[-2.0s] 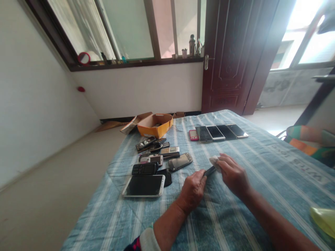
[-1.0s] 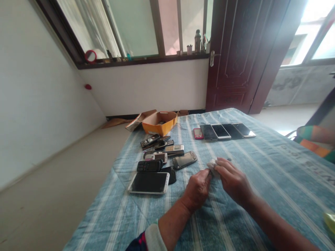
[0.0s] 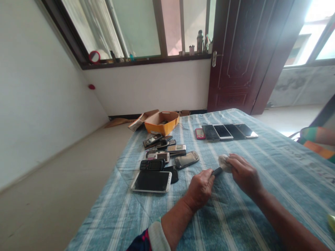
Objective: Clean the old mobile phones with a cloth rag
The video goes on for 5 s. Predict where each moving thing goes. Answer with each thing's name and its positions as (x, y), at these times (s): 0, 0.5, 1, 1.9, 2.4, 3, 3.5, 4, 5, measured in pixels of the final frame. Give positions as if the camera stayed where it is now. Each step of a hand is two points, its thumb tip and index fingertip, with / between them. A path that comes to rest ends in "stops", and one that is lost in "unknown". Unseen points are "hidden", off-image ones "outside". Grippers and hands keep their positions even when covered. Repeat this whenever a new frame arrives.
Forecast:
small white cloth rag: (225, 163) (224, 163) (225, 163) (223, 163) (226, 162) (210, 165) (216, 162) (228, 155) (225, 158)
right hand: (233, 164)/(223, 163) (232, 164)/(222, 164) (234, 163)/(224, 163) (233, 163)/(225, 165) (235, 163)/(226, 163) (220, 173)/(209, 167) (227, 167)/(216, 163) (233, 159)/(228, 158) (231, 162)/(224, 162)

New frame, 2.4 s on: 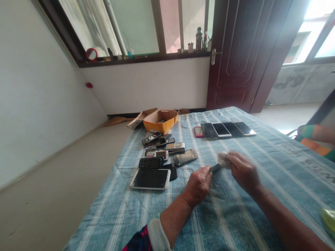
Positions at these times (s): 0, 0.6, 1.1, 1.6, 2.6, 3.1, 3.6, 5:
small white cloth rag: (224, 160) (208, 162) (214, 160) (226, 153) (223, 156) (215, 158) (220, 157) (211, 168)
right hand: (233, 160)/(224, 160) (218, 170)/(207, 165) (225, 164)/(214, 160) (231, 156)/(226, 156) (229, 159)/(222, 159) (220, 165)/(212, 163) (225, 159)/(220, 157) (214, 165)/(217, 170)

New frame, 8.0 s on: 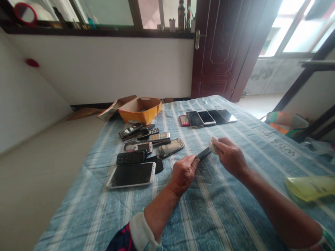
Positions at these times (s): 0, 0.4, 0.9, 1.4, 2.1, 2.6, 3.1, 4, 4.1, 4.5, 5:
black smartphone: (203, 153) (201, 154) (200, 154) (203, 151) (203, 153) (204, 158) (202, 161) (210, 156) stops
small white cloth rag: (213, 145) (208, 148) (208, 147) (211, 141) (213, 144) (211, 151) (206, 149) (204, 154) (216, 145) (226, 146) (209, 153)
left hand: (198, 159)/(198, 160) (198, 158)/(198, 157) (196, 156)/(198, 157) (197, 157)/(198, 157) (199, 159)/(200, 158) (203, 167)/(204, 162) (201, 170)/(199, 155) (203, 172)/(198, 151) (205, 173)/(199, 151) (205, 170)/(202, 152) (203, 169)/(202, 153)
right hand: (217, 145)/(211, 146) (211, 151)/(208, 157) (212, 152)/(205, 152) (214, 144)/(208, 145) (216, 146)/(208, 143) (214, 153)/(208, 154) (206, 161)/(199, 161) (209, 162)/(200, 160) (221, 153)/(212, 149) (230, 148)/(222, 145) (209, 164)/(205, 167)

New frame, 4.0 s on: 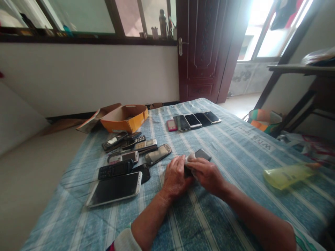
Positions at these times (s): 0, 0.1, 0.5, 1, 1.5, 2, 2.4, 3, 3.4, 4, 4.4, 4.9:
small white cloth rag: (190, 159) (201, 149) (211, 148) (196, 157) (211, 149) (212, 148) (212, 148) (212, 148) (212, 149) (212, 150) (218, 155) (221, 168)
left hand: (192, 176)/(186, 156) (194, 178)/(187, 156) (193, 175)/(189, 157) (191, 173)/(189, 157) (193, 176)/(194, 161) (193, 176)/(194, 161) (193, 176)/(193, 161) (194, 176)/(191, 161) (194, 176)/(191, 161) (193, 175)/(192, 157) (193, 174)/(189, 153) (193, 175)/(189, 155)
right hand: (196, 166)/(186, 165) (206, 156)/(197, 153) (215, 150)/(208, 148) (196, 169)/(193, 171) (215, 162)/(203, 155) (208, 163)/(198, 156) (211, 164)/(200, 155) (211, 163)/(202, 154) (212, 162)/(203, 154) (213, 161)/(205, 156) (216, 166)/(209, 158) (227, 176)/(217, 167)

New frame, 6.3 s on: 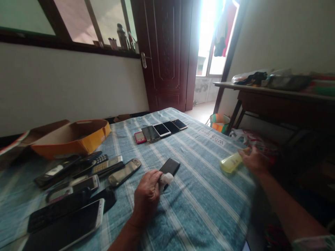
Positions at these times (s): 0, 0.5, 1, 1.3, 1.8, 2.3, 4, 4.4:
small white cloth rag: (166, 179) (164, 190) (166, 188) stops
yellow spray bottle: (234, 161) (231, 166) (217, 164) (211, 166) (194, 161) hidden (232, 159) hidden
left hand: (155, 182)/(163, 174) (167, 184)/(158, 184) (165, 187)/(157, 170) (162, 187)/(158, 167) (161, 187)/(158, 168) (161, 187)/(158, 168) (164, 187)/(161, 171) (162, 181)/(159, 171)
right hand: (236, 150)/(243, 151) (228, 147)/(231, 148) (204, 149)/(212, 133) (197, 151)/(199, 133) (188, 162)/(182, 147) (185, 165)/(175, 155) (239, 144)/(241, 150) unknown

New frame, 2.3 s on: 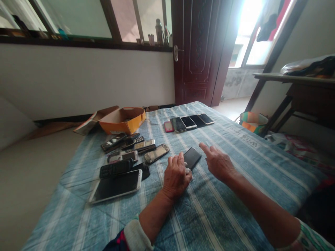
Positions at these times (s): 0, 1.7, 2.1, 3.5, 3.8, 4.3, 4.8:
black smartphone: (191, 158) (191, 158) (191, 158) (189, 161) (188, 161) (188, 166) (191, 163)
small white cloth rag: (188, 172) (189, 173) (190, 172) (193, 163) (190, 158) hidden hidden
left hand: (185, 170)/(185, 152) (188, 171)/(186, 156) (187, 165)/(185, 156) (188, 171)/(185, 165) (190, 172)/(186, 161) (190, 172)/(187, 163) (189, 172)/(188, 164)
right hand: (210, 156)/(200, 145) (279, 146)/(281, 153) unknown

